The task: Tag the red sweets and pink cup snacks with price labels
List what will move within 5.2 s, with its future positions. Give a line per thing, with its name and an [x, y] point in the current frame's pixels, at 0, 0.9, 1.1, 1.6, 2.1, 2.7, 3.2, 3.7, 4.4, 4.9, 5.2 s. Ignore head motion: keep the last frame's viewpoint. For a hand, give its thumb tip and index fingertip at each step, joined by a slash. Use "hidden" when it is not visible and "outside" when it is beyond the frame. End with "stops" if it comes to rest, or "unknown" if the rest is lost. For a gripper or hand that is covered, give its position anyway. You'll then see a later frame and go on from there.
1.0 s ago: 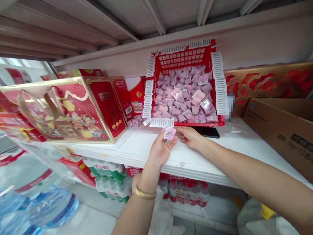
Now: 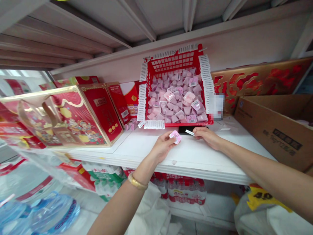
pink cup snack: [176, 137] [183, 136] [185, 137] [186, 137] [187, 138] [187, 138] [187, 137] [244, 120] hidden hidden hidden
white price label: [190, 133] [187, 134] [187, 133] [187, 133] [187, 134] [187, 134] [187, 133] [247, 114] hidden hidden hidden
left hand: [178, 138]/[176, 133] [187, 137]/[187, 131] [188, 136]/[189, 132] [190, 135]/[188, 133] [190, 136]/[187, 134] [189, 136]/[187, 134] [191, 135]/[188, 134] [242, 118]/[241, 113] [220, 114]/[225, 107] [182, 117]/[183, 114] [180, 115]/[181, 114]
right hand: [194, 136]/[196, 137] [192, 138]/[193, 138] [191, 137]/[193, 138] [189, 136]/[191, 135] [189, 137]/[191, 135] [190, 137]/[191, 135] [190, 137]/[191, 135] [252, 120]/[254, 118] [260, 117]/[258, 113] [196, 120]/[193, 121] [192, 121]/[189, 122]

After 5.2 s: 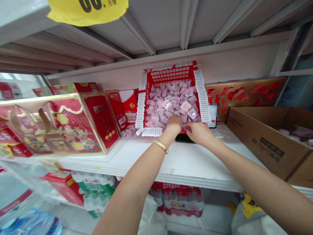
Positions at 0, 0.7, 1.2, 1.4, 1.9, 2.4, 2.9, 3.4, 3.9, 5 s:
pink cup snack: hidden hidden [170, 139] [163, 144] [162, 145] [168, 144] [183, 144] [181, 147] [183, 147] [184, 148]
white price label: hidden hidden hidden hidden [161, 132] [176, 130] [187, 136] [181, 141] [181, 142] [183, 143]
left hand: [177, 123]/[179, 122] [177, 124]/[176, 121] [168, 145]/[167, 138] [157, 146]/[159, 142] [157, 145]/[158, 142] [170, 143]/[168, 142] [184, 143]/[182, 138] [182, 144]/[181, 141] [184, 144]/[182, 142] [185, 145]/[184, 143]
right hand: [189, 130]/[186, 130] [187, 131]/[184, 133] [173, 130]/[171, 130] [164, 129]/[161, 130] [163, 130]/[161, 131] [179, 129]/[180, 129] [191, 137]/[193, 137] [186, 143]/[188, 142] [185, 144]/[186, 141] [187, 146]/[187, 144]

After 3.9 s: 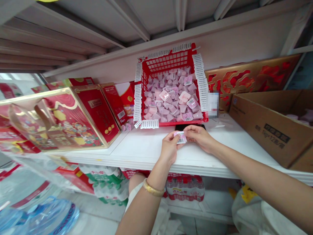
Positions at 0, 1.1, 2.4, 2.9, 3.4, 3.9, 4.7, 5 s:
pale pink cup snack: [184, 98] [184, 98] [184, 98] [176, 108] [166, 120] [155, 133] [154, 138] [163, 136]
white price label: hidden hidden hidden hidden hidden hidden [160, 123] [170, 125]
left hand: [182, 134]/[180, 133] [183, 136]/[182, 134] [270, 103]/[271, 93] unknown
right hand: [183, 134]/[184, 132] [185, 136]/[186, 135] [307, 94]/[306, 90] [182, 99]/[182, 95] [178, 99]/[175, 100] [160, 118]/[157, 119] [162, 122]/[161, 123] [171, 122]/[174, 124]

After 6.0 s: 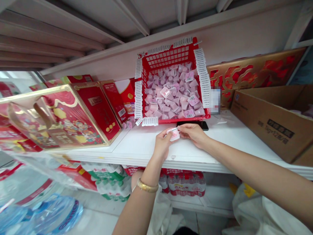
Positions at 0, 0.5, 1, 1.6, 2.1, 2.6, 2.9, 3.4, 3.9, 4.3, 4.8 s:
pale pink cup snack: [174, 134] [175, 135] [175, 136] [175, 136] [176, 136] [177, 132] [204, 117] hidden hidden hidden hidden
white price label: [172, 129] [174, 130] [174, 131] [175, 131] [175, 132] [178, 128] [205, 113] hidden hidden hidden hidden
pale pink cup snack: [165, 92] [165, 92] [165, 92] [165, 92] [165, 92] [165, 92] [165, 92] [165, 92] [165, 92] [165, 92] [158, 91]
left hand: [175, 131]/[175, 129] [176, 133]/[176, 130] [176, 134]/[176, 131] [177, 133]/[177, 131] [176, 133]/[176, 131] [176, 132]/[175, 128] [198, 119]/[197, 111] [309, 99]/outside [185, 103]/[191, 95] [163, 96]/[164, 90] [160, 94]/[161, 89]
right hand: [175, 128]/[178, 128] [175, 132]/[177, 130] [178, 132]/[179, 132] [179, 133]/[179, 132] [178, 133]/[179, 132] [182, 130]/[183, 130] [208, 118]/[212, 116] outside [214, 101]/[210, 99] [170, 97]/[166, 92] [162, 96]/[156, 89]

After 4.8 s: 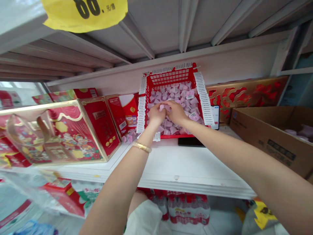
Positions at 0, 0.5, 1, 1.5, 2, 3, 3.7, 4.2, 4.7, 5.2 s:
pale pink cup snack: [162, 108] [156, 150] [158, 150] [161, 150] [171, 149] [190, 152] [190, 153] [191, 153] [191, 148] [270, 115]
white price label: hidden hidden [159, 137] [165, 139] [171, 144] [189, 147] [189, 148] [190, 148] [192, 143] [276, 111]
left hand: [164, 110]/[164, 105] [157, 148]/[156, 144] [158, 152]/[158, 145] [161, 152]/[162, 146] [172, 147]/[171, 143] [189, 151]/[192, 146] [189, 152]/[192, 147] [192, 152]/[193, 148] [194, 150]/[190, 142] [269, 117]/[260, 110]
right hand: [166, 112]/[160, 106] [161, 132]/[158, 134] [161, 133]/[160, 136] [167, 137]/[168, 138] [174, 141]/[176, 141] [192, 150]/[192, 147] [194, 150]/[192, 148] [193, 150]/[192, 148] [193, 146]/[194, 144] [284, 115]/[288, 115]

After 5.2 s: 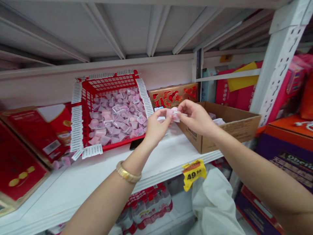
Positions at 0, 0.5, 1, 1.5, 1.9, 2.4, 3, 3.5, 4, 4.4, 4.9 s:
pink cup snack: hidden hidden hidden hidden [84, 131] [79, 164] [88, 168] [116, 155] [131, 155] [133, 157] [135, 157]
white price label: hidden hidden hidden hidden hidden hidden [100, 152] [121, 141] [136, 146] [132, 153] [134, 152]
left hand: [173, 116]/[171, 112] [186, 118]/[189, 111] [118, 132]/[122, 125] [103, 141]/[106, 141] [88, 133]/[92, 133] [81, 162]/[80, 158] [87, 164]/[91, 159] [115, 152]/[115, 153] [134, 154]/[132, 150] [137, 155]/[136, 151] [138, 154]/[137, 152]
right hand: [176, 114]/[179, 114] [203, 111]/[202, 108] [131, 129]/[128, 129] [110, 140]/[110, 138] [102, 134]/[101, 136] [101, 147]/[100, 150] [103, 149]/[100, 151] [121, 141]/[127, 139] [139, 145]/[142, 144] [136, 152]/[139, 150] [134, 154]/[138, 151]

